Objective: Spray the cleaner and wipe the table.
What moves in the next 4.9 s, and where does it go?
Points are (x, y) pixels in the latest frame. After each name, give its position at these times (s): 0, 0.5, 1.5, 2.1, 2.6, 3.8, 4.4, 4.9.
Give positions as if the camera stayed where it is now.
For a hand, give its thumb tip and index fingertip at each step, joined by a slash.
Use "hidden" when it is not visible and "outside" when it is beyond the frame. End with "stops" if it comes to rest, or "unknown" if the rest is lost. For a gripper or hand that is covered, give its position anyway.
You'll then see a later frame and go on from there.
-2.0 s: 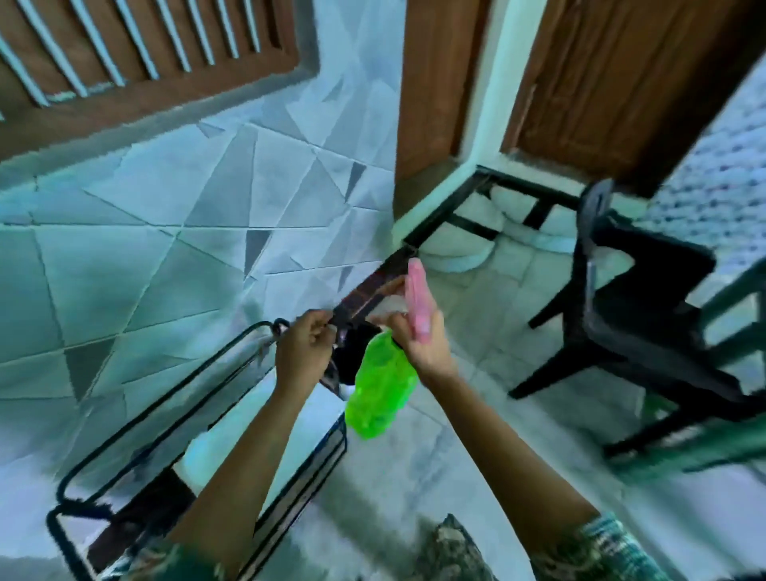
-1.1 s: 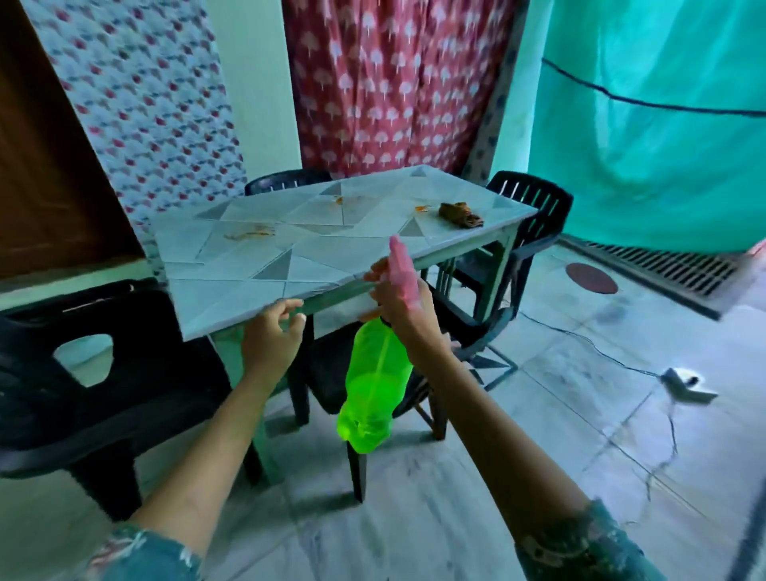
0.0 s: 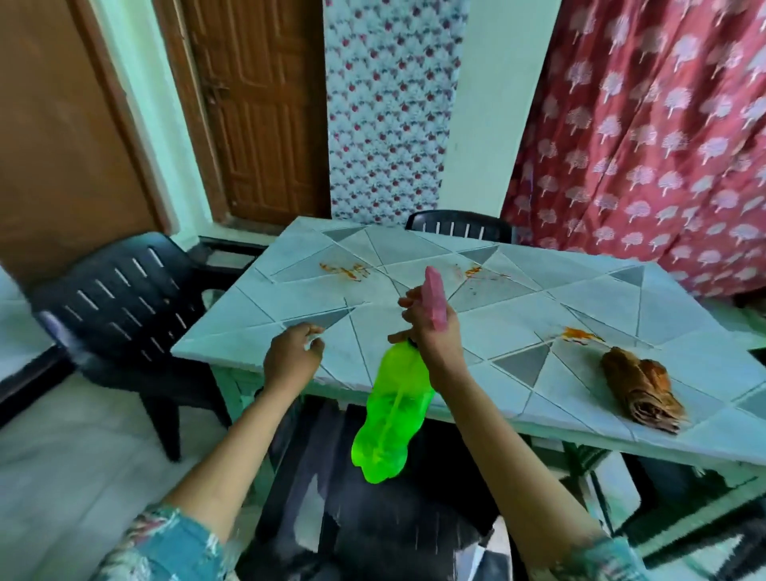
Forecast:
green spray bottle with pink nozzle: (399, 393) (277, 336) (317, 290) (325, 290) (357, 310) (342, 386) (257, 413) (318, 464)
left hand: (318, 341)/(322, 332) (223, 294)/(232, 288) (276, 257)/(277, 249) (282, 270)/(279, 267) (284, 265)/(281, 256) (278, 288)/(280, 276) (247, 306)/(248, 288) (249, 311)/(248, 294)
right hand: (401, 307)/(405, 299) (293, 249)/(287, 250) (302, 222)/(306, 219) (321, 231)/(321, 226) (363, 242)/(366, 246) (357, 300)/(355, 295) (268, 316)/(270, 311) (351, 359)/(361, 347)

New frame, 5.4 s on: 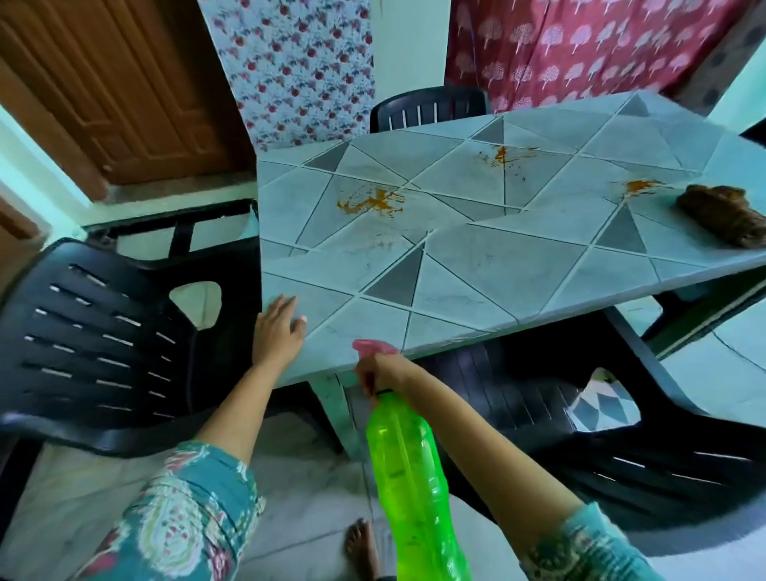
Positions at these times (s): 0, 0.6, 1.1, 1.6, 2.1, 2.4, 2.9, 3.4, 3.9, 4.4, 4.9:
green spray bottle with pink nozzle: (408, 479) (538, 437) (580, 361) (691, 175) (649, 156) (642, 155) stops
folded orange-brown cloth: (723, 214) (723, 214) (723, 214) (723, 214) (723, 214) (723, 214) (723, 214) (721, 221) (741, 222) (539, 320) (309, 352)
left hand: (301, 316)/(292, 295) (344, 308)/(333, 288) (434, 241)/(430, 228) (565, 163)/(559, 157) (579, 151)/(577, 146) (580, 146)/(578, 140) (661, 195)/(667, 195) (745, 194)/(693, 210) (743, 209)/(752, 208) (535, 306)/(536, 297) (298, 330)/(293, 320)
right hand: (359, 371)/(352, 348) (534, 324)/(536, 312) (621, 243)/(632, 209) (748, 67)/(760, 55) (693, 71)/(701, 69) (675, 79)/(691, 70) outside outside outside (610, 275)/(575, 253) (421, 279)/(408, 248)

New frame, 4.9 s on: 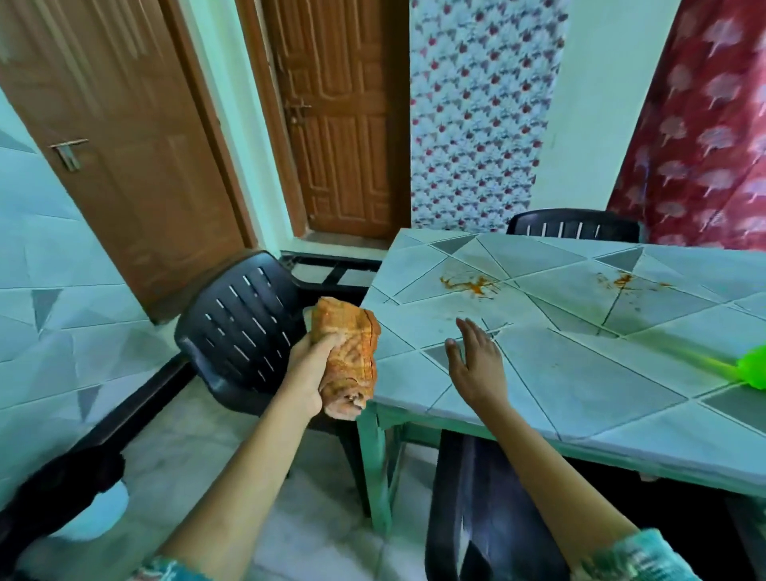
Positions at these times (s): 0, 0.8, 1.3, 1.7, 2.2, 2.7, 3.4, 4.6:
folded orange-brown cloth: (346, 356) (374, 240) (403, 252) (410, 236) (404, 235) (446, 234) (495, 246) (521, 266)
left hand: (344, 336)/(345, 329) (378, 235)/(376, 234) (421, 266)/(420, 247) (425, 241)/(422, 228) (417, 238)/(414, 229) (457, 239)/(456, 230) (505, 253)/(513, 243) (530, 273)/(541, 264)
right hand: (450, 340)/(458, 318) (434, 264)/(450, 261) (446, 257)/(461, 253) (457, 264)/(475, 254) (455, 262)/(474, 252) (486, 259)/(507, 257) (497, 263)/(512, 262) (508, 281)/(524, 278)

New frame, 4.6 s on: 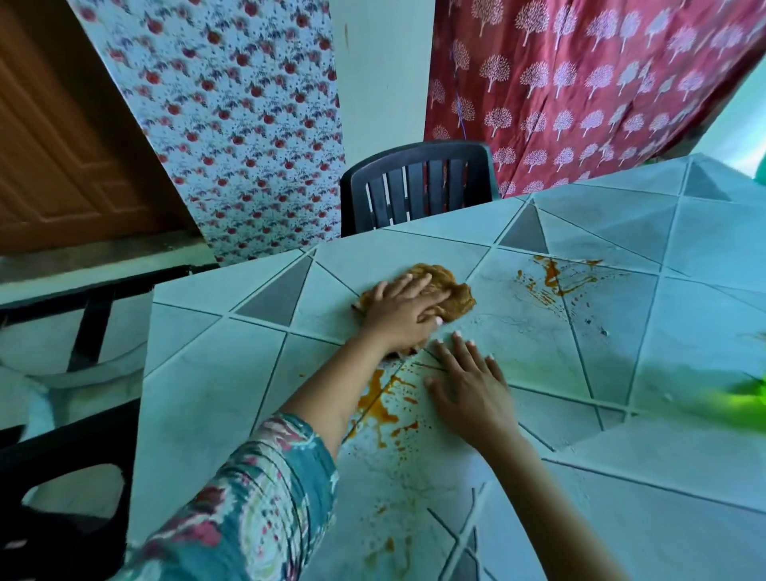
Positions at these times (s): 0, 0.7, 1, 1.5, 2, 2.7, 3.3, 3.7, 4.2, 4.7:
folded orange-brown cloth: (419, 304) (281, 313) (286, 376) (257, 398) (212, 425) (169, 418) (224, 408) (236, 426) (299, 401) (324, 388)
left hand: (439, 316)/(445, 288) (308, 315)/(299, 286) (311, 390)/(314, 348) (281, 419)/(288, 373) (237, 449)/(251, 396) (211, 423)/(203, 382) (265, 400)/(248, 349) (277, 420)/(262, 375) (337, 392)/(317, 351) (358, 378)/(341, 340)
right hand: (429, 374)/(438, 334) (429, 384)/(441, 347) (423, 396)/(439, 359) (408, 427)/(424, 378) (412, 425)/(424, 379) (417, 431)/(433, 389) (435, 458)/(450, 406) (435, 454)/(449, 403) (438, 454)/(449, 402) (502, 473)/(507, 412)

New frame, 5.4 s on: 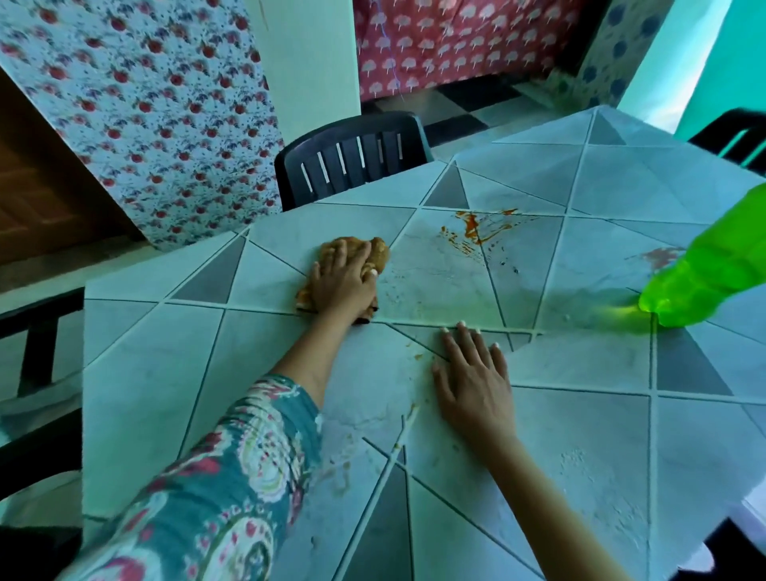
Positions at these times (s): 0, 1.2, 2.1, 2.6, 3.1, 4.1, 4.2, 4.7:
folded orange-brown cloth: (345, 276) (402, 308) (318, 349) (271, 443) (304, 489) (234, 530) outside (142, 398)
left hand: (373, 271)/(366, 243) (430, 315)/(434, 283) (353, 346)/(344, 314) (309, 443)/(303, 387) (346, 500)/(344, 433) (274, 527)/(269, 464) outside/(238, 516) (162, 380)/(160, 354)
right hand: (437, 361)/(445, 330) (460, 380)/(476, 340) (471, 411)/(491, 365) (469, 424)/(488, 372) (442, 474)/(465, 412) (424, 511)/(443, 439) (422, 512)/(443, 439) (424, 505)/(445, 437)

